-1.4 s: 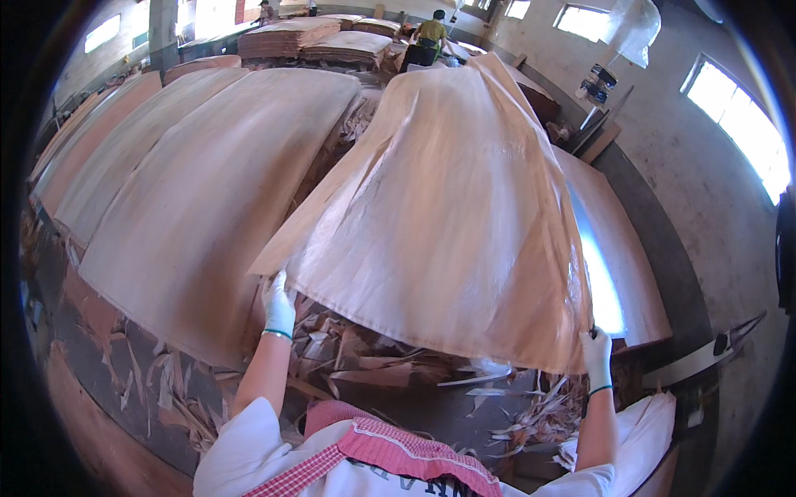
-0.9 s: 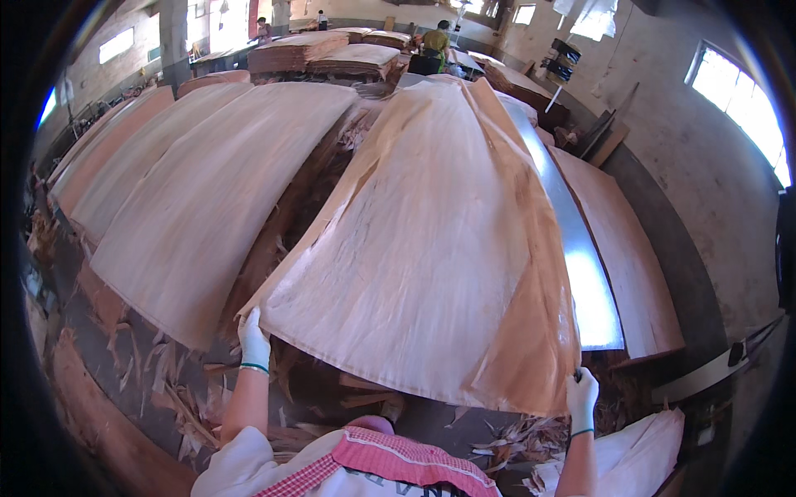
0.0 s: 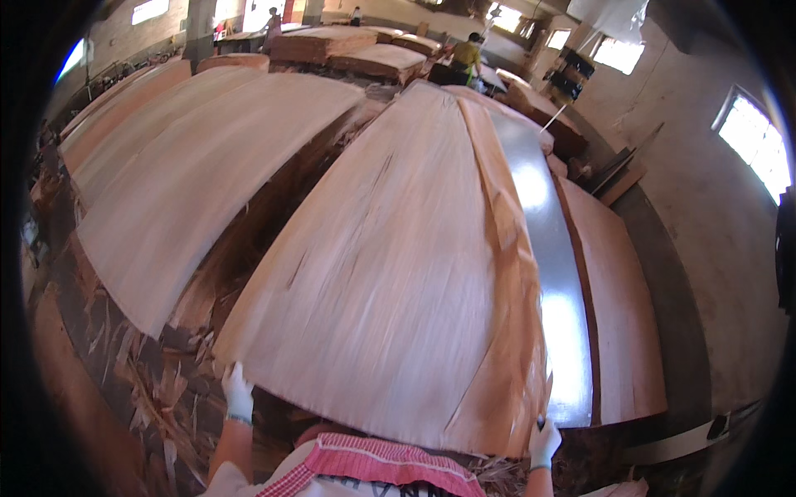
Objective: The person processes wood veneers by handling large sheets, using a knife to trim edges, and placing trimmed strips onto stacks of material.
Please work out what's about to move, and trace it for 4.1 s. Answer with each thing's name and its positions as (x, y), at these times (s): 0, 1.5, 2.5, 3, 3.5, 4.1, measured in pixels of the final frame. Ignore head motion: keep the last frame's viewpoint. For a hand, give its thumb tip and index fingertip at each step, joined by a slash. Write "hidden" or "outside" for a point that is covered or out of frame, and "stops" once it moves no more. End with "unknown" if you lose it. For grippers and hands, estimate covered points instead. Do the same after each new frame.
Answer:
large pale veneer sheet: (398, 267) (408, 255) (458, 268) stops
long bamboo stick: hidden (528, 400) (588, 370) (586, 294) (504, 273) (483, 279)
small black knife: (541, 422) (527, 436) (580, 479) (600, 410) (486, 395) (467, 434)
left hand: (237, 362)/(236, 359) (358, 377)/(342, 352) (348, 375)/(334, 350) (351, 375)/(336, 349) (354, 376)/(336, 351) (427, 380)/(420, 394)
right hand: (538, 422)/(543, 423) (523, 438)/(529, 440) (577, 477)/(581, 479) (595, 411)/(598, 415) (479, 393)/(477, 401) (462, 428)/(458, 429)

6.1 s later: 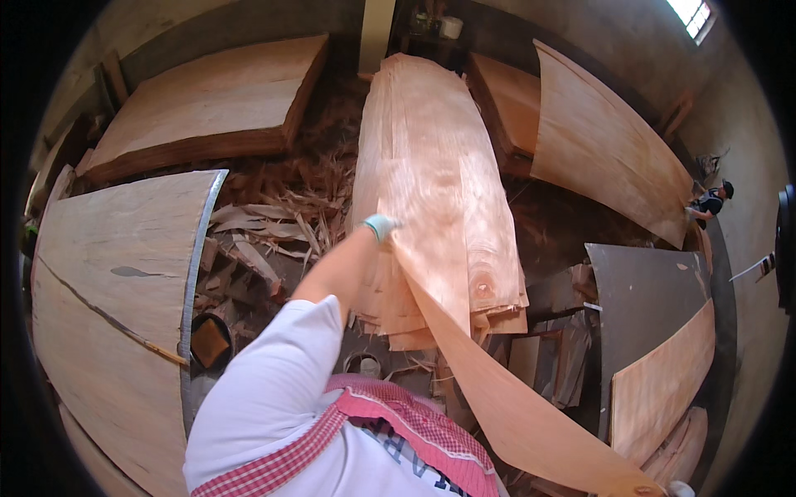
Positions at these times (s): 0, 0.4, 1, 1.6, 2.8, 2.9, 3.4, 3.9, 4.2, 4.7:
small black knife: hidden hidden (344, 263) (116, 478) hidden hidden outside (135, 448) (119, 427) (65, 366)
wide reddish veneer patch piece: (466, 354) (468, 327) (215, 415) (270, 473) (109, 329) (124, 341) (168, 375) (172, 371) (172, 387) (172, 387)
left hand: (403, 218)/(401, 227) (347, 254)/(351, 252) outside outside unknown
right hand: outside/(678, 483) (718, 414)/(725, 406) (324, 270)/(322, 252) (114, 481)/(111, 472) (192, 488)/(195, 474) (222, 487)/(230, 477) outside (134, 450)/(138, 451) (118, 432)/(123, 432) (67, 371)/(70, 370)

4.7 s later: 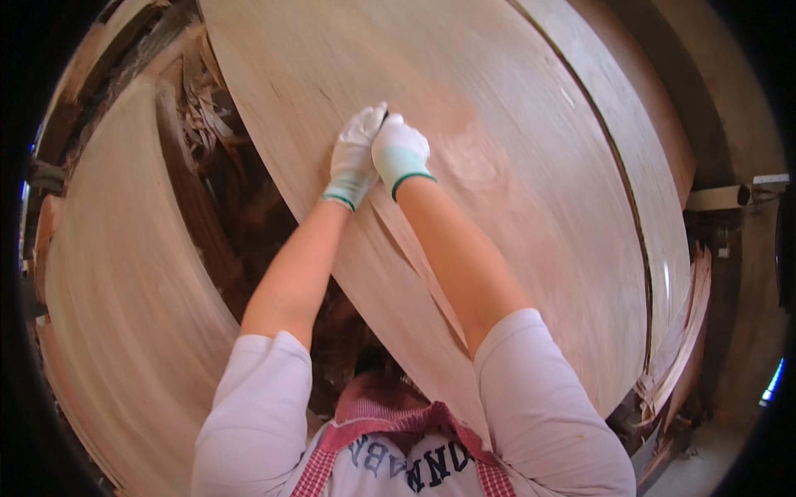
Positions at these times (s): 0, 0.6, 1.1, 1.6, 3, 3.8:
small black knife: (384, 117) (513, 389) (554, 428) (547, 413) (531, 232) (577, 418)
left hand: (381, 134)/(384, 106) (505, 297)/(522, 277) (548, 384)/(563, 373) (551, 360)/(564, 343) (520, 235)/(529, 213) (570, 389)/(583, 378)
right hand: (389, 136)/(392, 137) (513, 398)/(515, 398) (558, 436)/(559, 434) (546, 421)/(549, 416) (539, 244)/(546, 246) (574, 426)/(575, 428)

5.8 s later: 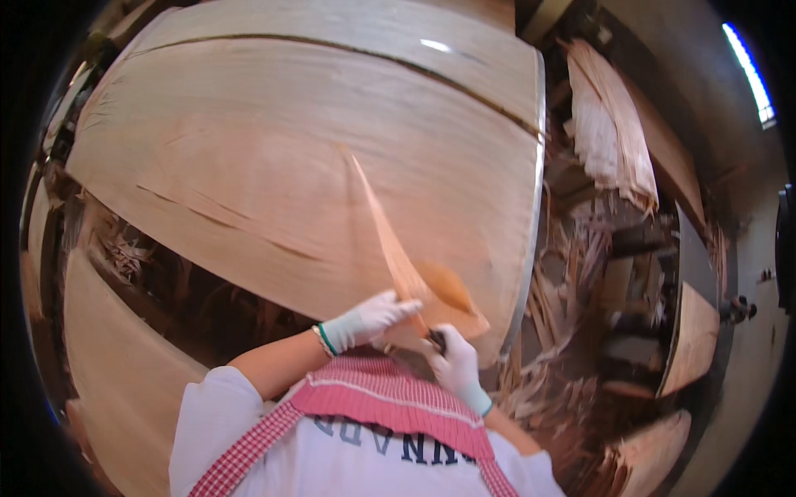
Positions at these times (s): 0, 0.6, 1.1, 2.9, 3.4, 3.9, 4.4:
small black knife: (435, 339) (345, 186) (355, 199) hidden hidden hidden (465, 54)
curly thin veneer offcut: hidden (142, 189) (162, 276) hidden hidden hidden hidden
veneer offcut with knot hole: (417, 286) hidden hidden (46, 206) (146, 175) (309, 162) (316, 201)
long tapered veneer strip: hidden hidden hidden (74, 184) (85, 153) (119, 112) (195, 63)
left hand: (418, 307)/(424, 298) (50, 275)/(56, 273) (117, 343)/(121, 344) unknown
right hand: (426, 345)/(436, 329) (342, 198)/(348, 197) (354, 208)/(362, 207) unknown

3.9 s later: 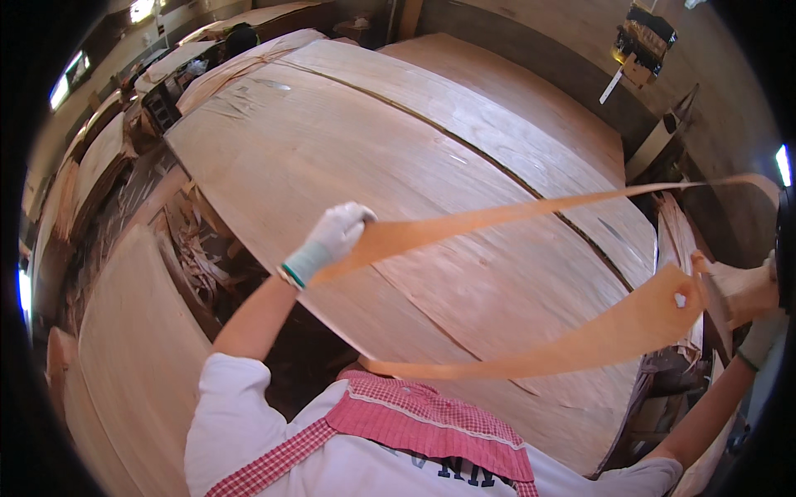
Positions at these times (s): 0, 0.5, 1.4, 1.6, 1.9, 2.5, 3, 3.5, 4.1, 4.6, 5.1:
small black knife: hidden (665, 284) (465, 165) (434, 150) (494, 184) (487, 182) (523, 183) (496, 135) (612, 188) (629, 174) (642, 164)
veneer offcut with knot hole: (585, 345) (522, 348) (514, 295) stops
long tapered veneer strip: (473, 221) (459, 163) (444, 127) (449, 123) (449, 123) (449, 123) (473, 137) (467, 103) (559, 123) outside hidden
left hand: (363, 224)/(373, 219) (434, 153)/(438, 155) (428, 149)/(428, 144) (430, 146)/(431, 140) (438, 155)/(430, 143) (439, 157)/(431, 144) (440, 160)/(441, 159) (440, 160)/(441, 159) (556, 196)/(573, 192) (478, 206)/(484, 205) (501, 216)/(508, 215)
right hand: (776, 267)/(773, 254) (657, 285)/(662, 284) (464, 168)/(470, 172) (438, 155)/(443, 159) (497, 186)/(502, 189) (486, 184)/(492, 185) (521, 184)/(523, 181) (494, 138)/(496, 135) (605, 191)/(613, 191) outside (636, 150)/(635, 156)

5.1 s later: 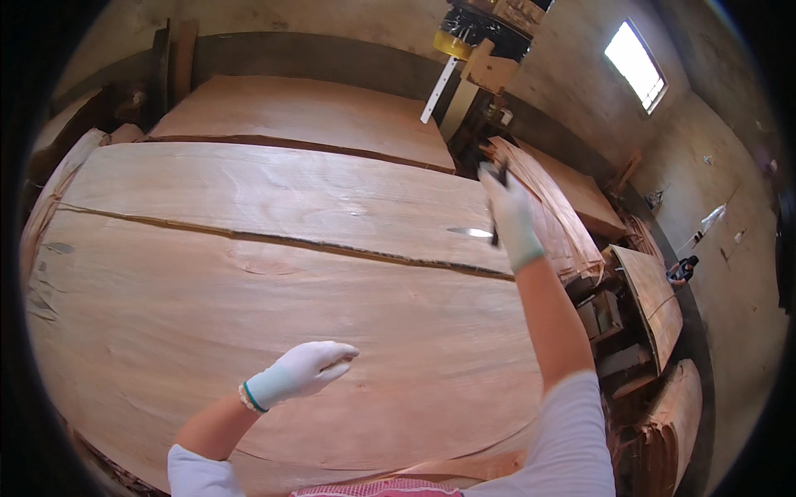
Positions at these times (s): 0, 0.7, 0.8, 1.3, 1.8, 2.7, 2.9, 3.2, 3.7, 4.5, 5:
small black knife: (500, 186) (373, 249) (362, 297) (388, 447) outside outside outside outside outside (334, 484) (407, 479)
white paper tape strip: (438, 89) (410, 145) (395, 176) (401, 315) outside outside outside outside outside (301, 475) (393, 487)
left hand: (346, 368)/(352, 353) (372, 210)/(364, 181) (411, 165)/(405, 153) (447, 96)/(456, 104) (475, 402)/(489, 359) outside outside outside (235, 486)/(238, 484) (251, 427)/(236, 407) (377, 484)/(382, 460)
right hand: (487, 173)/(486, 178) (356, 240)/(356, 248) (345, 287)/(343, 292) (377, 455)/(374, 459) outside outside outside outside outside (318, 488)/(322, 493) (398, 479)/(401, 483)

